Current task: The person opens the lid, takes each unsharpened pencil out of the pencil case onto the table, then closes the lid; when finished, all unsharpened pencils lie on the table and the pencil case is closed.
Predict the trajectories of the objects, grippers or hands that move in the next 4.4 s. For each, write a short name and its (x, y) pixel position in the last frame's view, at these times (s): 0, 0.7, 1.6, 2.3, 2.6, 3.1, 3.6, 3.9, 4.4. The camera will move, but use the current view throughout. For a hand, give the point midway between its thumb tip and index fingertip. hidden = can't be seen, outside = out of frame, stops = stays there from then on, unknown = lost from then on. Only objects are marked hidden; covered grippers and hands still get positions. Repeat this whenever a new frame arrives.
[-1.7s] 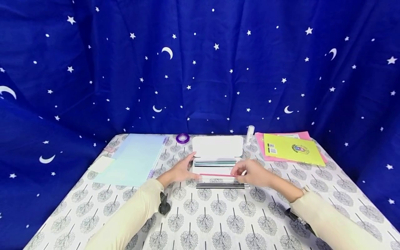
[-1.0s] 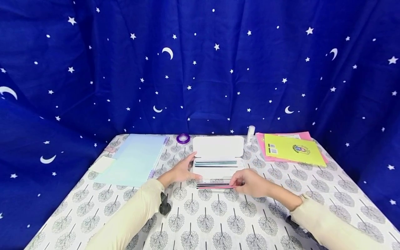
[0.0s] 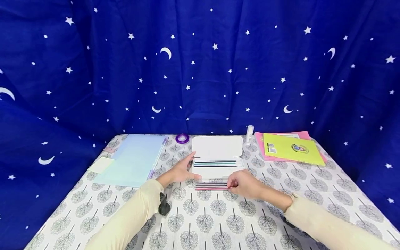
right hand: (236, 190) (237, 187) (238, 171) (235, 168) (235, 168) (234, 167) (235, 168) stops

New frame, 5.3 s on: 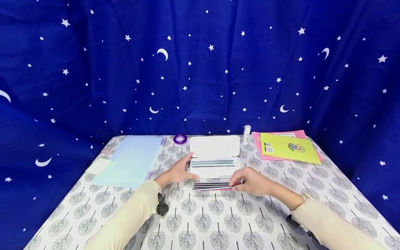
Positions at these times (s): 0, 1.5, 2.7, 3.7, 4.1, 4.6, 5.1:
right hand: (238, 189) (240, 190) (232, 166) (229, 168) (229, 168) (231, 167) (234, 171)

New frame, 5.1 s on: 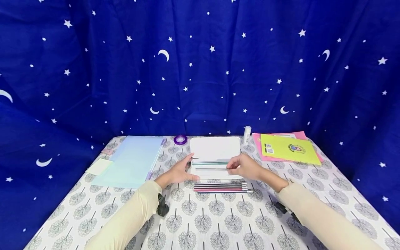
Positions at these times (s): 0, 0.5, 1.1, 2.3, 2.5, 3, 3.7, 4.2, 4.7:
dark green pencil: (219, 169) (220, 181) (222, 192) stops
right hand: (234, 172) (239, 183) (240, 193) (248, 194) (247, 193) (248, 192) (238, 177) (232, 166) (232, 165)

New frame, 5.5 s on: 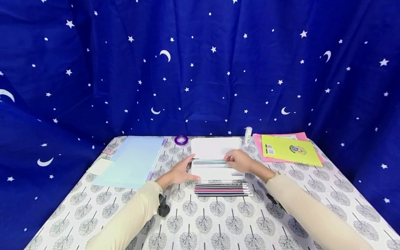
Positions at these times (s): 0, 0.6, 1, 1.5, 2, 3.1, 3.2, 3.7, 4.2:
teal pencil: (216, 161) (217, 167) (220, 180) (223, 195) stops
right hand: (232, 163) (238, 170) (240, 182) (243, 196) (239, 198) (256, 199) (256, 198) (254, 197) (250, 182)

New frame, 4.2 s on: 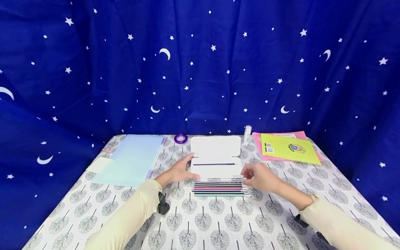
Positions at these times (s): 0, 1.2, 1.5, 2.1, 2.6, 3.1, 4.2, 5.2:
blue striped pencil: (216, 165) (216, 164) (216, 166) hidden hidden (218, 165) (219, 183) (221, 196)
right hand: (249, 180) (226, 166) (225, 167) (226, 169) (225, 168) (228, 167) (234, 186) (233, 197)

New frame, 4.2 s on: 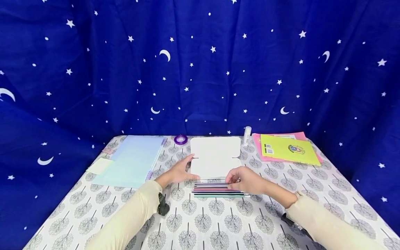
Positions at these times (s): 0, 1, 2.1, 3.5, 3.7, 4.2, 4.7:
white pencil case: (216, 159) (216, 159) (216, 159) (216, 159) (216, 160) (217, 167) (218, 167)
blue striped pencil: (219, 183) (220, 196) stops
right hand: (234, 187) (232, 198) (234, 193) (246, 160) (247, 160) (246, 164) (245, 166)

